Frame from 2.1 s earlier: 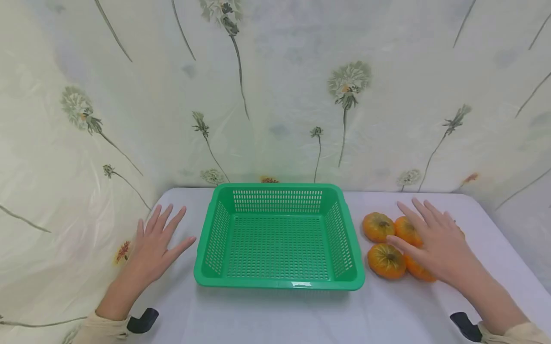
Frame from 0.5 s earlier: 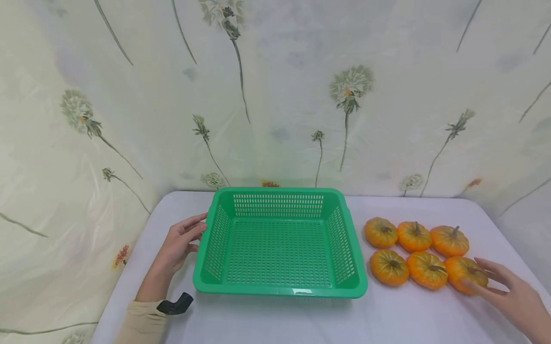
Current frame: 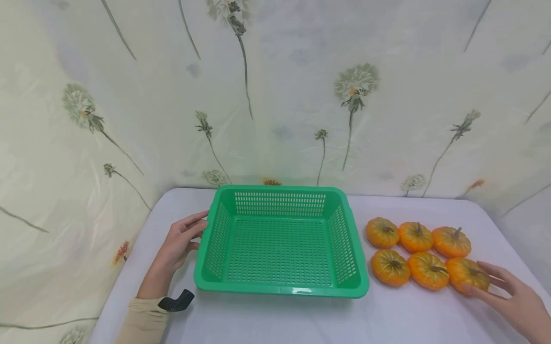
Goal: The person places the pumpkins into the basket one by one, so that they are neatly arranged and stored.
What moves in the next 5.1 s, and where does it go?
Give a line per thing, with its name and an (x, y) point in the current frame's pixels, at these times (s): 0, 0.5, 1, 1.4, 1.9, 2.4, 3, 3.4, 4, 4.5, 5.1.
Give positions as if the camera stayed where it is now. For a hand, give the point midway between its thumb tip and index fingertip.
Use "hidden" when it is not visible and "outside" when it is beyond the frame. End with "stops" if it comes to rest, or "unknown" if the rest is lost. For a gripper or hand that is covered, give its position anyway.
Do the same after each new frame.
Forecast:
small orange pumpkin: (467, 276) (469, 277) (472, 268) (459, 256) (436, 242) (405, 233) (369, 225) (348, 218) (319, 210) (292, 209) (267, 217)
right hand: (476, 268) (477, 268) (480, 258) (469, 247) (442, 235) (413, 227) (377, 220) (359, 214) (329, 207) (302, 206) (276, 214)

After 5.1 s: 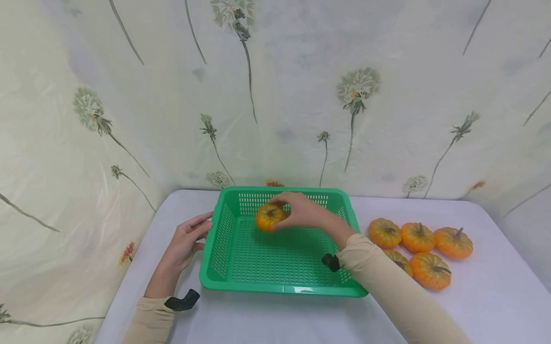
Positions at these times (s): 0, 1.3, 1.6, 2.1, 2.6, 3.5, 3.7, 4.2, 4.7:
small orange pumpkin: (270, 218) (254, 226) stops
right hand: (280, 215) (264, 223) (265, 221) (269, 214) (283, 205) (329, 199) (344, 198) (383, 200) (420, 211)

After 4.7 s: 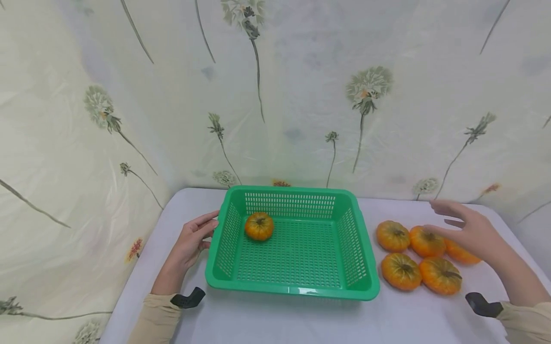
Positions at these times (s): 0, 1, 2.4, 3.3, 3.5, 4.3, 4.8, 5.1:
small orange pumpkin: (464, 249) (464, 248) (466, 242) (441, 224) (427, 220) (381, 210) (361, 205) (350, 202)
right hand: (430, 214) (469, 236) (476, 233) (446, 216) (433, 213) (388, 205) (366, 201) (355, 198)

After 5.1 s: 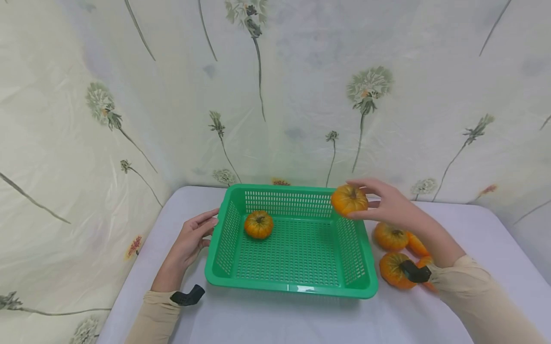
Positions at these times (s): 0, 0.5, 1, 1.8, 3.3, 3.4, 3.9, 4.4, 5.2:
small orange pumpkin: (350, 201) (328, 200) (308, 205) (295, 218) (289, 226) stops
right hand: (355, 197) (332, 197) (315, 204) (301, 216) (297, 224) (297, 224) (297, 225) (297, 224) (304, 217)

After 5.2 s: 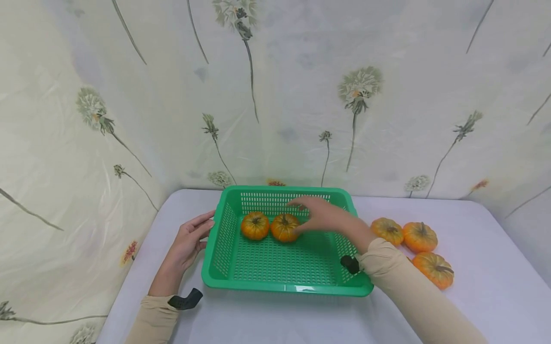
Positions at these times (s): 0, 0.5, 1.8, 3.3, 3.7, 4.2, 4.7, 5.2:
small orange pumpkin: (434, 269) (434, 269) (434, 269) (434, 269) (432, 271) (433, 270) (435, 267) (431, 258)
right hand: (300, 216) (307, 208) (369, 216) (437, 254) (438, 258) (439, 259) (444, 255) (439, 248)

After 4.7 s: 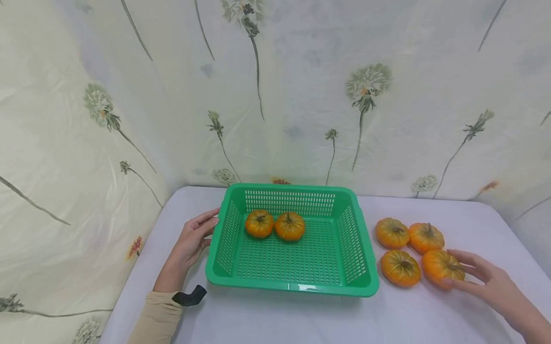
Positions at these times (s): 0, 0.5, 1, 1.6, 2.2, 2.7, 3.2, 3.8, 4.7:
small orange pumpkin: (443, 269) (439, 260) (425, 247) (406, 235) (383, 226) (367, 219) (350, 215) (335, 218) (321, 224)
right hand: (451, 257) (446, 250) (430, 240) (411, 227) (389, 220) (371, 214) (354, 213) (337, 216) (327, 221)

